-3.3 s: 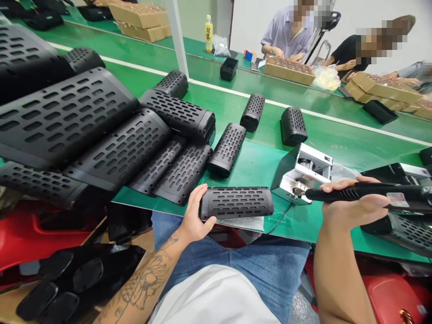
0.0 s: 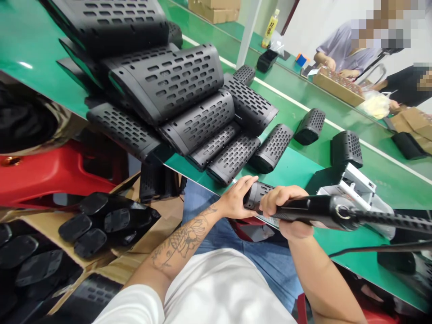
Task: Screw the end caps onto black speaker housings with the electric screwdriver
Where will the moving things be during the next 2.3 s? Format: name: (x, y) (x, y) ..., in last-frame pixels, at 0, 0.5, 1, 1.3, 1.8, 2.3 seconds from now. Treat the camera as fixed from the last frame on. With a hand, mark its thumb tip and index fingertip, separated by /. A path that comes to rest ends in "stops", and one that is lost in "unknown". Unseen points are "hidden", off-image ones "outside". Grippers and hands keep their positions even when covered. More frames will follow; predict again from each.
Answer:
black electric screwdriver: (312, 211) (394, 231) outside (416, 236) (407, 237) outside
black perforated speaker housing: (265, 198) (270, 205) (385, 91) (319, 97) (313, 114) (313, 114)
black perforated speaker housing: (310, 126) (310, 126) (310, 126) (310, 126) (310, 126) (361, 123)
left hand: (257, 215)/(257, 176) (247, 214)/(253, 186) (327, 107)/(300, 103) (303, 108)/(286, 97) (311, 128)/(307, 110) (351, 131)/(337, 115)

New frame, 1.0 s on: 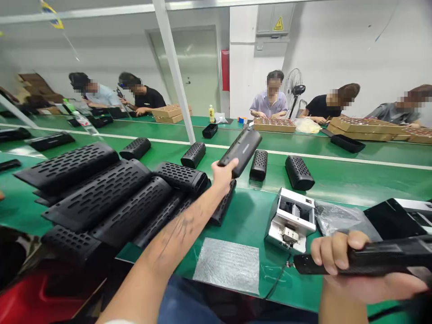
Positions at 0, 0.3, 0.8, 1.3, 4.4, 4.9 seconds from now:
black electric screwdriver: (368, 259) (354, 254) (354, 257) (381, 289) (300, 279) (272, 277)
black perforated speaker housing: (240, 151) (236, 152) (240, 166) stops
black perforated speaker housing: (259, 166) (259, 166) (259, 166) (270, 160) (240, 259) (239, 261)
left hand: (236, 160)/(223, 162) (240, 157)/(225, 154) (257, 167)/(248, 155) (272, 165)/(260, 155) (215, 284)/(211, 237) (216, 286)/(213, 239)
right hand: outside/(355, 252) (402, 273)/(339, 243) (404, 284)/(338, 249) outside/(357, 267) outside/(295, 257) unknown

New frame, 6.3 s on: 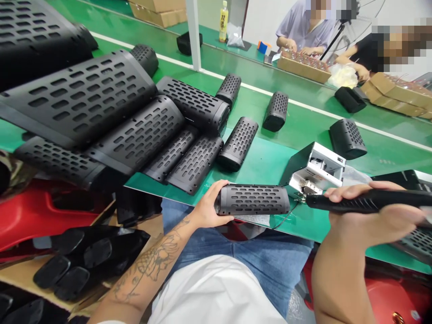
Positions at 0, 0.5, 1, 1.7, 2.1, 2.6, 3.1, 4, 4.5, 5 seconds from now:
black electric screwdriver: (375, 202) (269, 215) (258, 214) (387, 179) (376, 190) (364, 221) (333, 210) (365, 186) (360, 226) (295, 208)
black perforated speaker housing: (253, 200) (247, 200) (245, 199) (252, 217) (252, 214) (246, 195) stops
left hand: (230, 217)/(228, 182) (234, 219)/(229, 181) (234, 220)/(229, 179) (236, 260)/(244, 244) (258, 237)/(274, 206) (259, 213)/(262, 181) (258, 212)/(263, 181) (259, 216)/(263, 181) (242, 213)/(248, 180) (243, 212)/(249, 180)
right hand: (408, 202)/(368, 188) (258, 246)/(239, 208) (239, 247)/(230, 217) (385, 170)/(367, 166) (373, 181)/(356, 180) (378, 245)/(330, 206) (322, 227)/(301, 206) (354, 178)/(347, 180) (390, 266)/(319, 208) (277, 230)/(265, 206)

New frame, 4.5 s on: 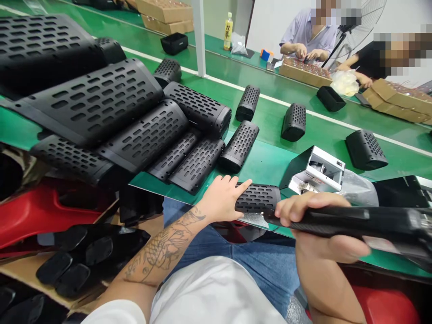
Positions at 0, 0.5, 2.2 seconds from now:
black electric screwdriver: (351, 222) (291, 206) (285, 211)
left hand: (242, 214)/(249, 181) (243, 213)/(250, 182) (231, 214)/(239, 193)
right hand: (377, 259)/(315, 206) (273, 226)/(264, 204) (291, 252)/(257, 206)

